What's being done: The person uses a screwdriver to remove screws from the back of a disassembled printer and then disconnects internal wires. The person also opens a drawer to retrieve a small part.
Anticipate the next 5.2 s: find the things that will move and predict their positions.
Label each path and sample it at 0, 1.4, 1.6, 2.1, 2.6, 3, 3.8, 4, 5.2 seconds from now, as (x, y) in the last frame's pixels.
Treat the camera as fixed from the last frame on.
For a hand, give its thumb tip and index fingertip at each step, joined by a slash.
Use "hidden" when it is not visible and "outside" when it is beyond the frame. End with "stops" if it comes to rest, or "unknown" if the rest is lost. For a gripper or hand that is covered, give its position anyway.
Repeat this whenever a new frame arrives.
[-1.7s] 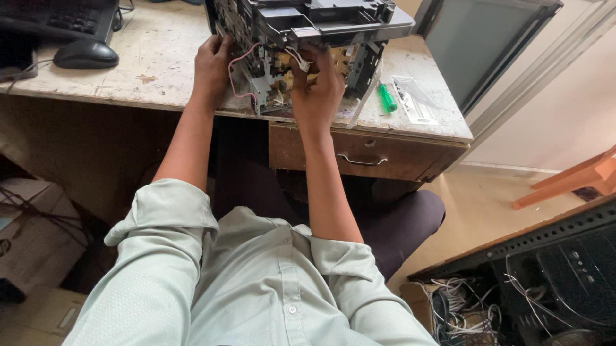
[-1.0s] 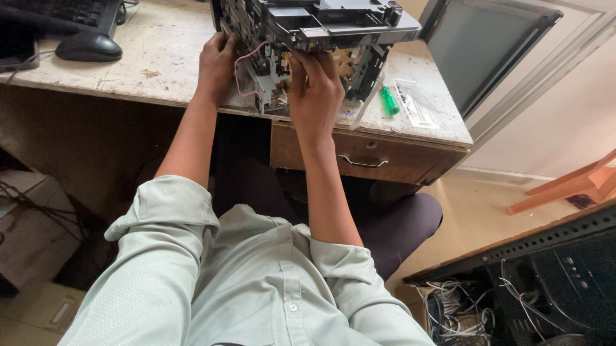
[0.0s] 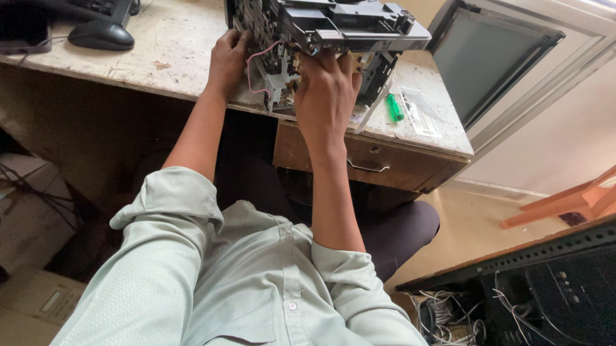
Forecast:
disassembled black printer: (320, 42) (318, 46) (318, 40) (314, 28) (318, 33) (315, 28) (316, 32) stops
right hand: (309, 70)/(301, 57) (299, 72)/(298, 59) (301, 75)/(297, 56) (302, 72)/(303, 51) (303, 75)/(303, 57) (311, 74)/(306, 65) (300, 76)/(297, 58) (302, 75)/(299, 57) (293, 73)/(315, 61)

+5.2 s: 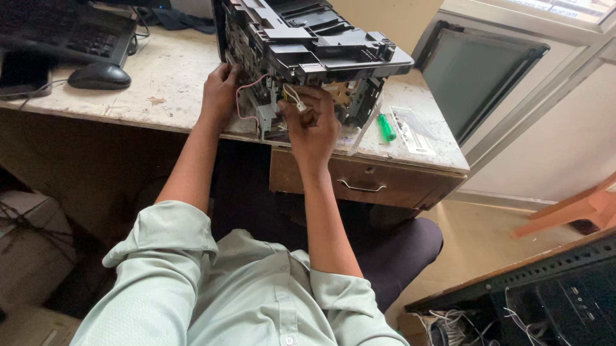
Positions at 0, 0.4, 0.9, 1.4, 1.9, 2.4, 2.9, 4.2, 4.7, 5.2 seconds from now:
white wires with connector: (296, 100) (296, 102) (301, 100) (290, 100) (282, 103) (290, 97) stops
right hand: (283, 103)/(304, 90) (289, 101)/(299, 93) (309, 105)/(307, 96) (311, 104)/(302, 98) (286, 109)/(282, 102) (296, 103)/(296, 94) (289, 102)/(294, 95) (286, 102)/(291, 103) stops

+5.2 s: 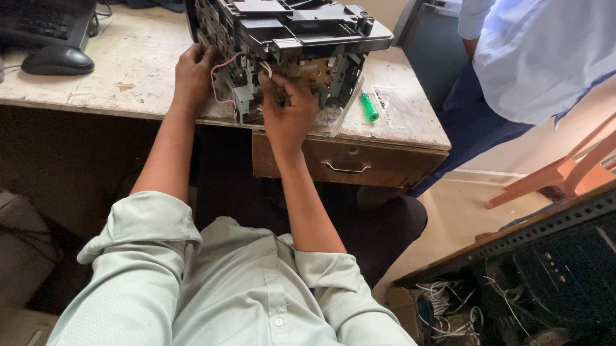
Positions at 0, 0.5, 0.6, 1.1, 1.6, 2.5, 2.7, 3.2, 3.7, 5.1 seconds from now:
disassembled black printer: (281, 46) (282, 49) (283, 51) (282, 48) (282, 48) (282, 44) (285, 44) (283, 33) (276, 39) (261, 50)
white wires with connector: (267, 69) (270, 70) (271, 72) (278, 71) (280, 67) (302, 76) stops
left hand: (214, 48)/(217, 58) (214, 49)/(218, 59) (216, 51)/(219, 62) (214, 51)/(217, 60) (221, 54)/(221, 47) (217, 58)/(211, 50) (221, 55)/(207, 43) (224, 55)/(228, 54) (220, 59)/(223, 51) (225, 89)/(225, 86)
right hand: (263, 77)/(269, 79) (263, 77)/(268, 79) (266, 81)/(269, 81) (265, 84)/(269, 81) (266, 75)/(270, 73) (248, 113)/(282, 125) (246, 113)/(278, 126) (242, 108)/(257, 101) (254, 114)/(268, 104) (291, 128)/(298, 111)

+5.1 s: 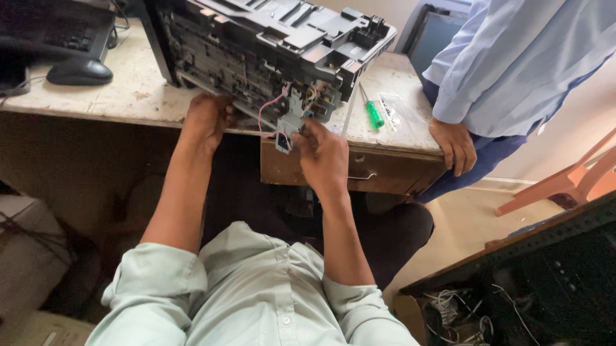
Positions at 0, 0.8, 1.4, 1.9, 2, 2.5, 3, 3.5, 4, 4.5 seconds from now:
disassembled black printer: (265, 60) (248, 56) (262, 62) (263, 68) (263, 60) (262, 60) (264, 57) (265, 57) (233, 46) (233, 56)
wooden drawer with metal handle: (354, 171) (354, 171) (345, 177) (349, 201) (358, 193) stops
left hand: (230, 98)/(230, 94) (210, 98)/(214, 101) (215, 89)/(222, 85) (214, 91)/(223, 87) (214, 86)/(221, 83) (214, 87)/(220, 81) (214, 88)/(221, 80) (217, 88)/(223, 85) (222, 91)/(229, 94) (211, 88)/(219, 94)
right hand: (295, 138)/(302, 121) (354, 127)/(361, 113) (336, 190)/(346, 182) (340, 197)/(342, 194) (350, 176)/(359, 172) (330, 145)/(340, 142) (330, 121)/(329, 106) (268, 138)/(327, 96) (314, 114)/(357, 95) (340, 115)/(346, 114)

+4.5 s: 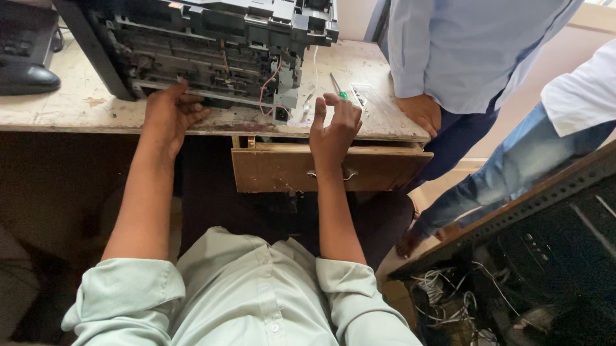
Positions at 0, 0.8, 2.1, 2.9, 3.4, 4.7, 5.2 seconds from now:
disassembled black printer: (204, 46) (221, 20) stops
green-handled screwdriver: (341, 93) (344, 98) (428, 111) (420, 109) (427, 111) (416, 118) (435, 125)
left hand: (183, 82)/(193, 87) (207, 98)/(195, 116) (213, 110)/(204, 123) (212, 111)/(203, 126) (211, 112)/(202, 127) (221, 108)/(209, 122) (222, 108)/(210, 124)
right hand: (318, 101)/(324, 100) (334, 110)/(337, 108) (413, 122)/(422, 122) (407, 120)/(415, 119) (413, 123)/(421, 123) (417, 128)/(426, 128) (433, 135)/(441, 134)

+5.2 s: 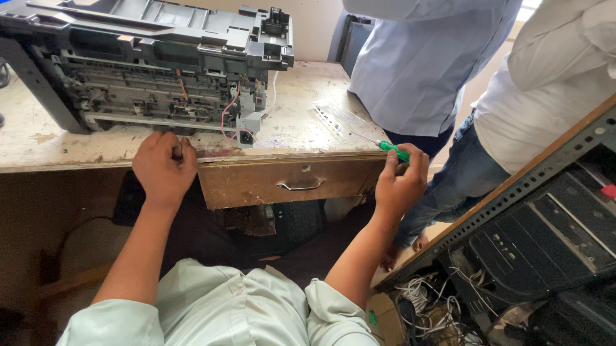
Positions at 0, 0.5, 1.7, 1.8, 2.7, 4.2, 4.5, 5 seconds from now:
green-handled screwdriver: (383, 145) (369, 138) (387, 143) (385, 145) (360, 131) (355, 133) (361, 134) (381, 146)
left hand: (187, 141)/(175, 158) (187, 141)/(175, 159) (282, 205)/(271, 204) (287, 208)/(276, 206) (314, 132)/(308, 108) (319, 140)/(318, 111) (318, 139)/(318, 112) (319, 134)/(319, 116)
right hand: (392, 151)/(399, 149) (376, 144)/(384, 141) (395, 152)/(403, 149) (396, 150)/(404, 147) (365, 140)/(375, 137) (359, 140)/(366, 138) (365, 141)/(374, 139) (391, 152)/(403, 149)

